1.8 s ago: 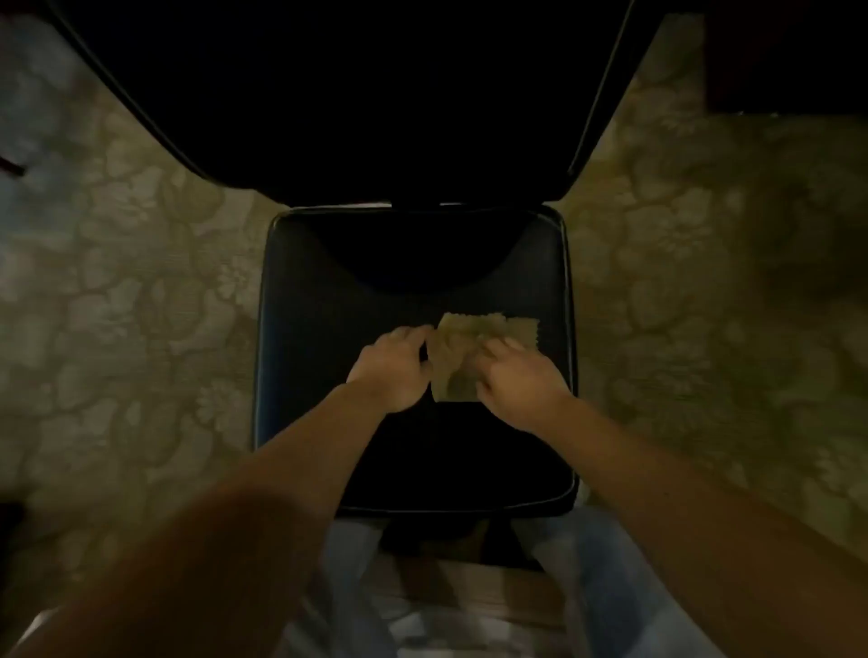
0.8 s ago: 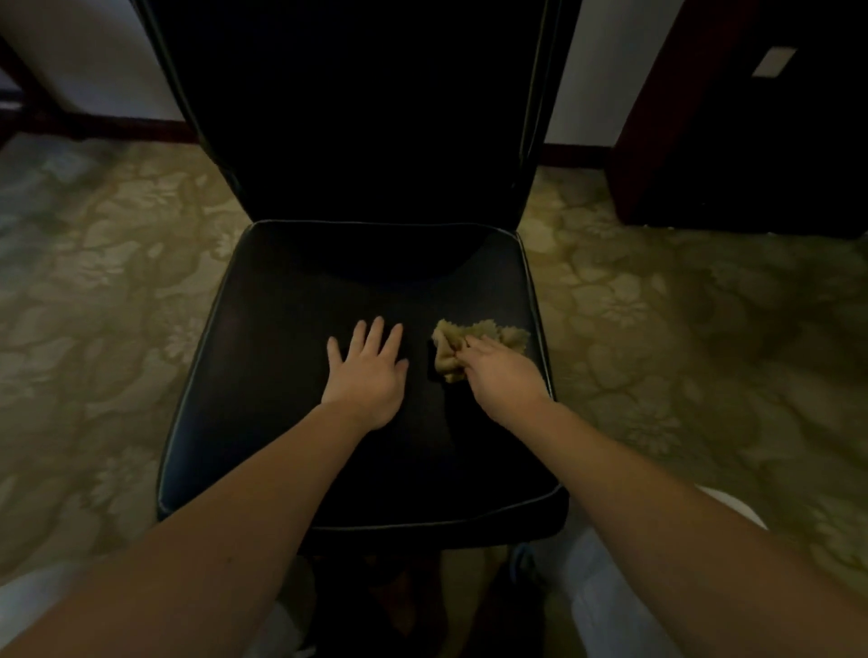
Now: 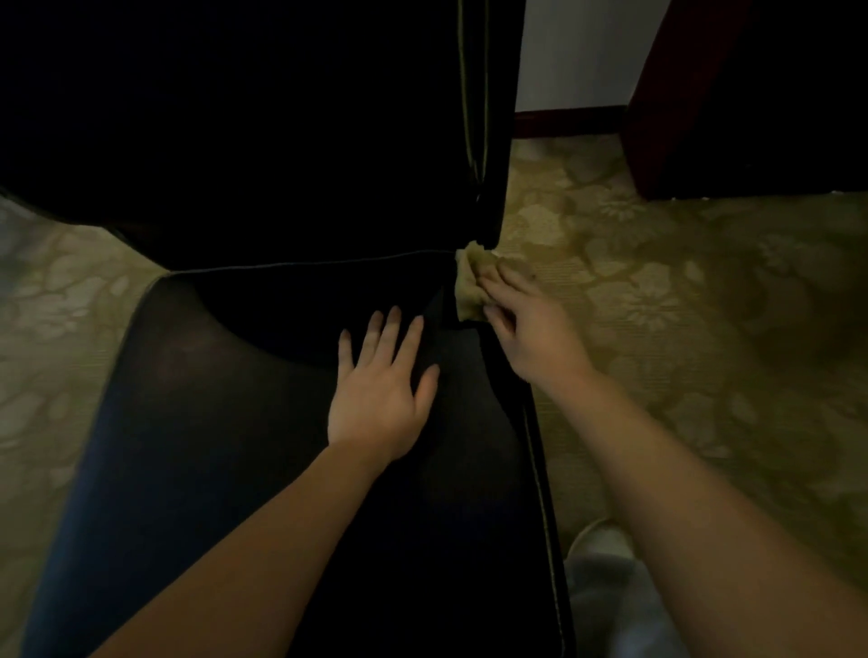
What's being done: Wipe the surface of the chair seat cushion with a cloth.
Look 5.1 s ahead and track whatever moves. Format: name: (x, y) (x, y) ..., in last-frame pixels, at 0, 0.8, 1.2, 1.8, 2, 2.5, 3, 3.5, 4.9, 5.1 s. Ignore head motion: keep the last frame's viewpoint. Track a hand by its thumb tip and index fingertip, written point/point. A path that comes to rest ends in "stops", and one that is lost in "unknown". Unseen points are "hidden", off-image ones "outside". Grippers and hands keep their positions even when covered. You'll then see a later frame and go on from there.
olive-yellow cloth with zigzag edges: (484, 282) (461, 300) (469, 295) (469, 288) (470, 307) (468, 312) (470, 304) (473, 309) (478, 317) (477, 304)
left hand: (431, 362)/(413, 315) (423, 362)/(398, 310) (421, 370)/(396, 314) (420, 370)/(393, 314) (420, 372)/(395, 316) (420, 371)/(393, 315) (421, 372)/(394, 316) (427, 372)/(393, 314) (440, 429)/(399, 357) (441, 431)/(400, 357)
right hand: (486, 307)/(481, 272) (451, 314)/(455, 287) (455, 315)/(469, 265) (450, 304)/(475, 259) (449, 330)/(478, 282) (447, 331)/(472, 280) (452, 324)/(478, 273) (451, 332)/(480, 280) (458, 338)/(485, 290) (455, 323)/(484, 274)

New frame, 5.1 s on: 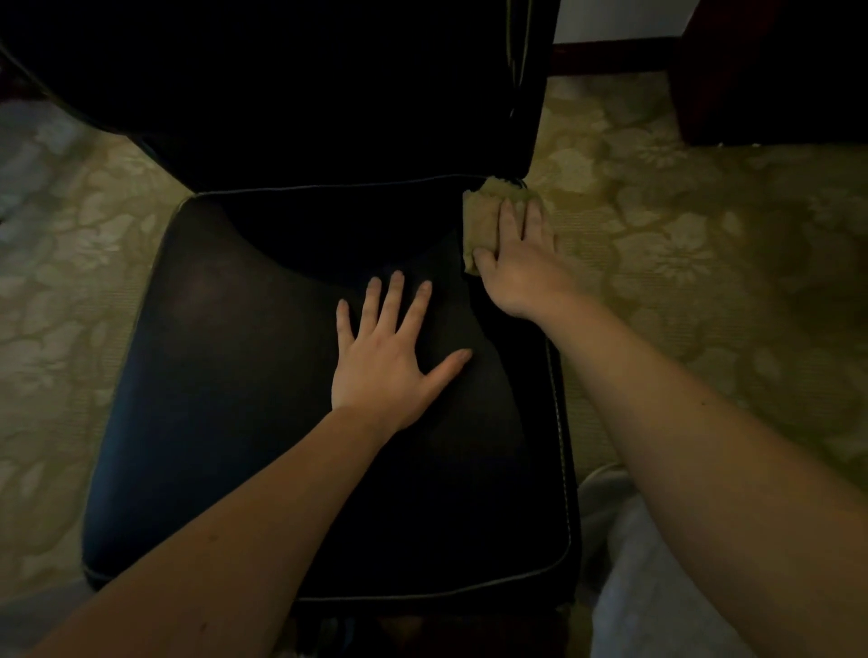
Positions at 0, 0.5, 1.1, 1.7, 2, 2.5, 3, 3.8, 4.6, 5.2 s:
olive-yellow cloth with zigzag edges: (505, 228) (508, 236) (505, 234) (495, 229) (499, 229) (497, 235) (500, 251) (504, 278) (502, 262) (503, 273)
right hand: (482, 245)/(514, 198) (475, 254)/(518, 211) (484, 254)/(513, 205) (475, 251)/(501, 199) (477, 252)/(506, 201) (476, 258)/(506, 208) (476, 277)/(508, 223) (480, 306)/(513, 249) (477, 286)/(511, 232) (479, 300)/(514, 244)

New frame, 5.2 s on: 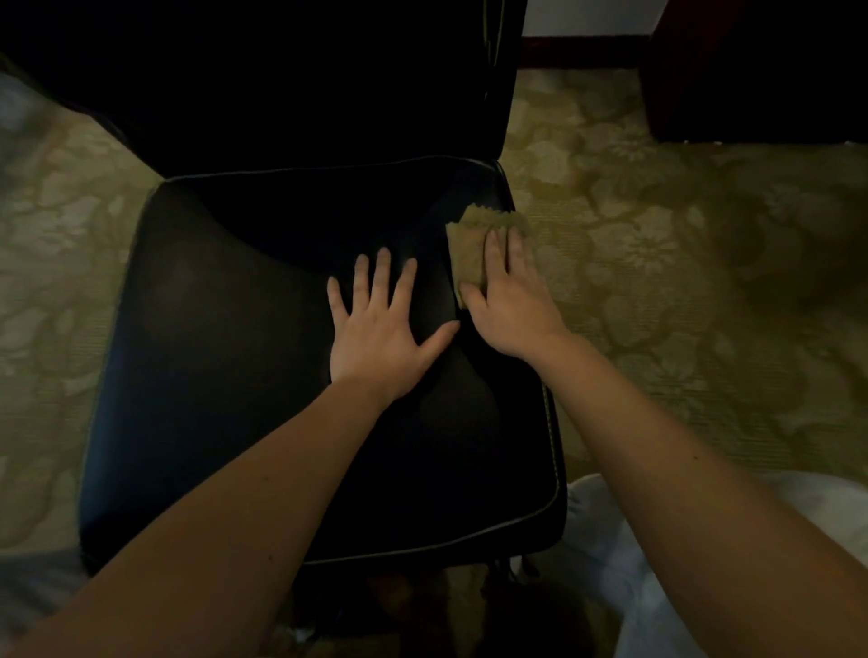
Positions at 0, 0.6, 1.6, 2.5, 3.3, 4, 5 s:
olive-yellow cloth with zigzag edges: (488, 255) (484, 238) (488, 269) (485, 232) (491, 287) (495, 294) (489, 256)
left hand: (452, 317)/(408, 256) (450, 317)/(408, 255) (451, 319)/(409, 256) (452, 318)/(410, 256) (450, 328)/(411, 262) (450, 354)/(412, 277) (441, 372)/(406, 300)
right hand: (465, 280)/(499, 228) (460, 263)/(494, 214) (467, 298)/(500, 243) (468, 255)/(495, 206) (470, 317)/(503, 262) (477, 324)/(499, 264) (469, 284)/(490, 236)

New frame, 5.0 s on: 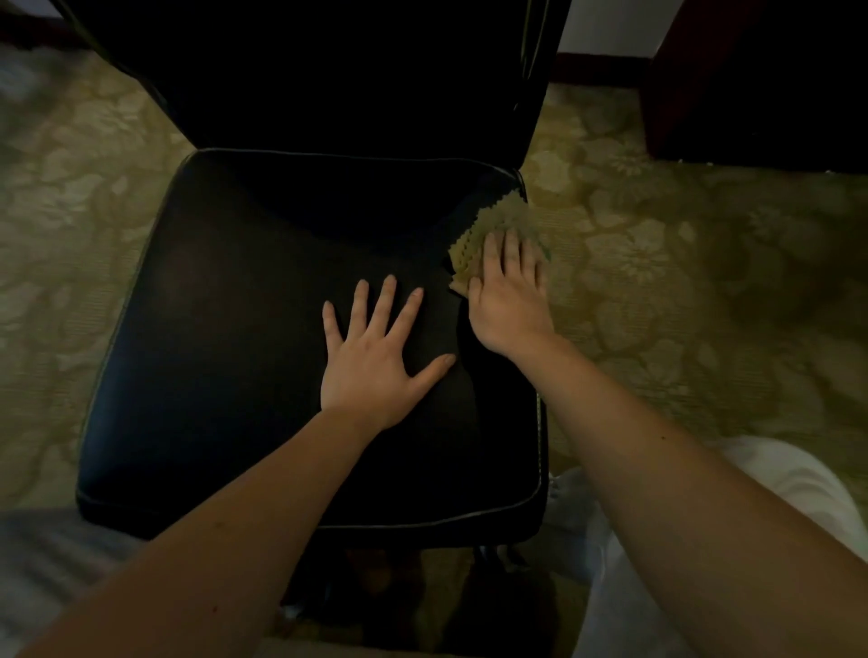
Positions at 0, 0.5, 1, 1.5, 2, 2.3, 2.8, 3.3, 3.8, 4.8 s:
olive-yellow cloth with zigzag edges: (498, 247) (499, 242) (502, 273) (498, 255) (500, 280) (499, 267) (498, 258) (502, 290) (504, 299) (497, 268)
right hand: (478, 272)/(499, 229) (482, 267)/(500, 223) (488, 304)/(507, 257) (484, 285)/(502, 238) (484, 313)/(504, 263) (484, 298)/(502, 249) (485, 287)/(499, 241) (487, 322)/(504, 270) (488, 335)/(507, 281) (482, 300)/(498, 250)

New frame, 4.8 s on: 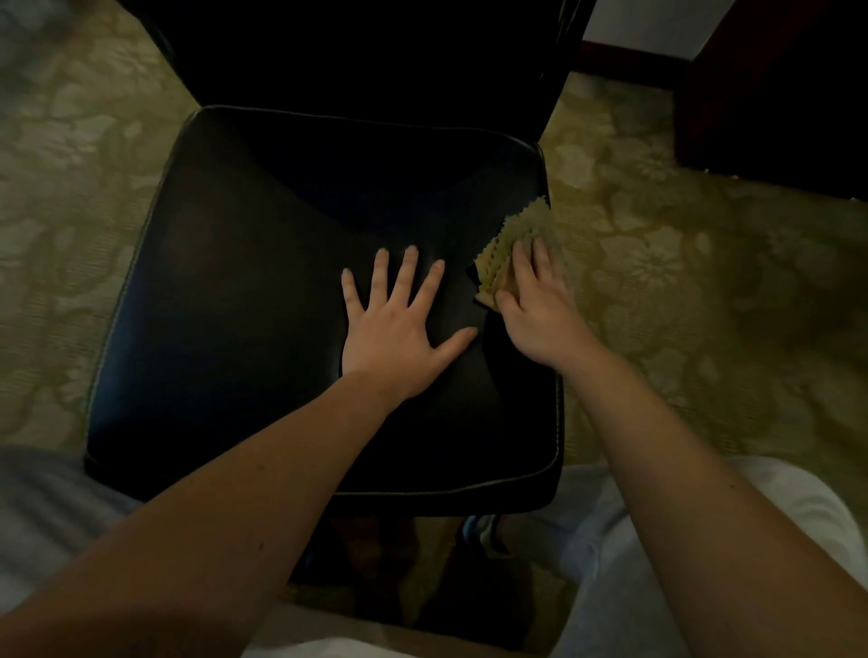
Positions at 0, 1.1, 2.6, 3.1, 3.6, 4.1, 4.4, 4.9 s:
olive-yellow cloth with zigzag edges: (519, 255) (521, 276) (523, 301) (527, 295) (525, 295) (529, 341) (520, 304) (518, 322)
left hand: (472, 324)/(439, 254) (470, 327)/(439, 258) (472, 329)/(440, 259) (471, 356)/(448, 284) stops
right hand: (501, 286)/(523, 236) (502, 312)/(525, 260) (501, 335)/(528, 283) (506, 330)/(531, 277) (504, 327)/(528, 276) (501, 381)/(529, 324) (501, 336)/(530, 285) (500, 353)/(529, 302)

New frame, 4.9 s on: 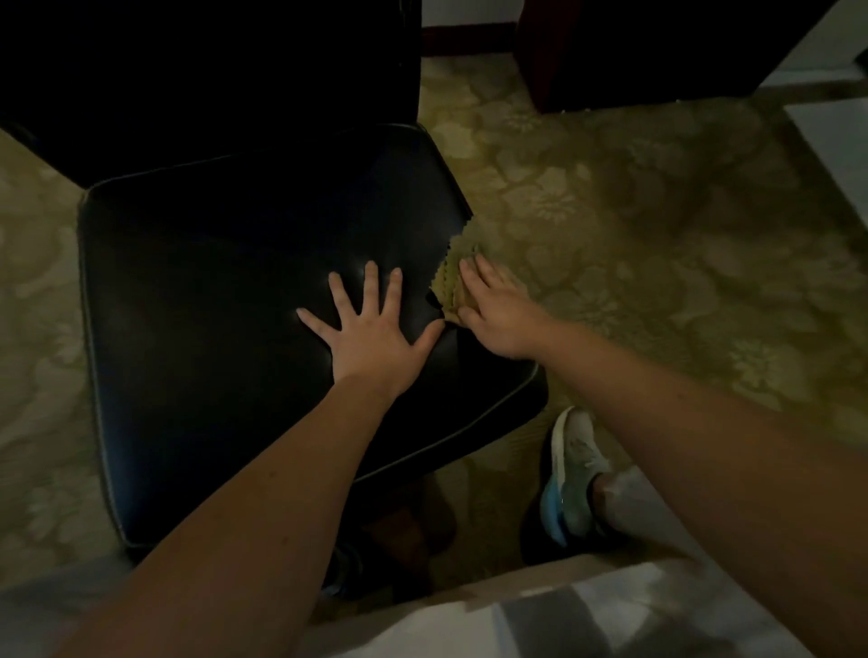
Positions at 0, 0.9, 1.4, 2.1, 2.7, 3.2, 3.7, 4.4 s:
olive-yellow cloth with zigzag edges: (465, 274) (488, 278) (481, 270) (480, 271) (472, 261) (478, 267) (490, 286) (490, 284)
left hand: (441, 317)/(395, 265) (446, 303)/(397, 256) (447, 304)/(397, 256) (451, 331)/(421, 278) (452, 329)/(422, 276) stops
right hand: (460, 304)/(467, 256) (490, 313)/(490, 261) (482, 299)/(488, 250) (477, 299)/(483, 252) (468, 290)/(473, 244) (472, 295)/(477, 247) (484, 318)/(490, 269) (488, 310)/(493, 262)

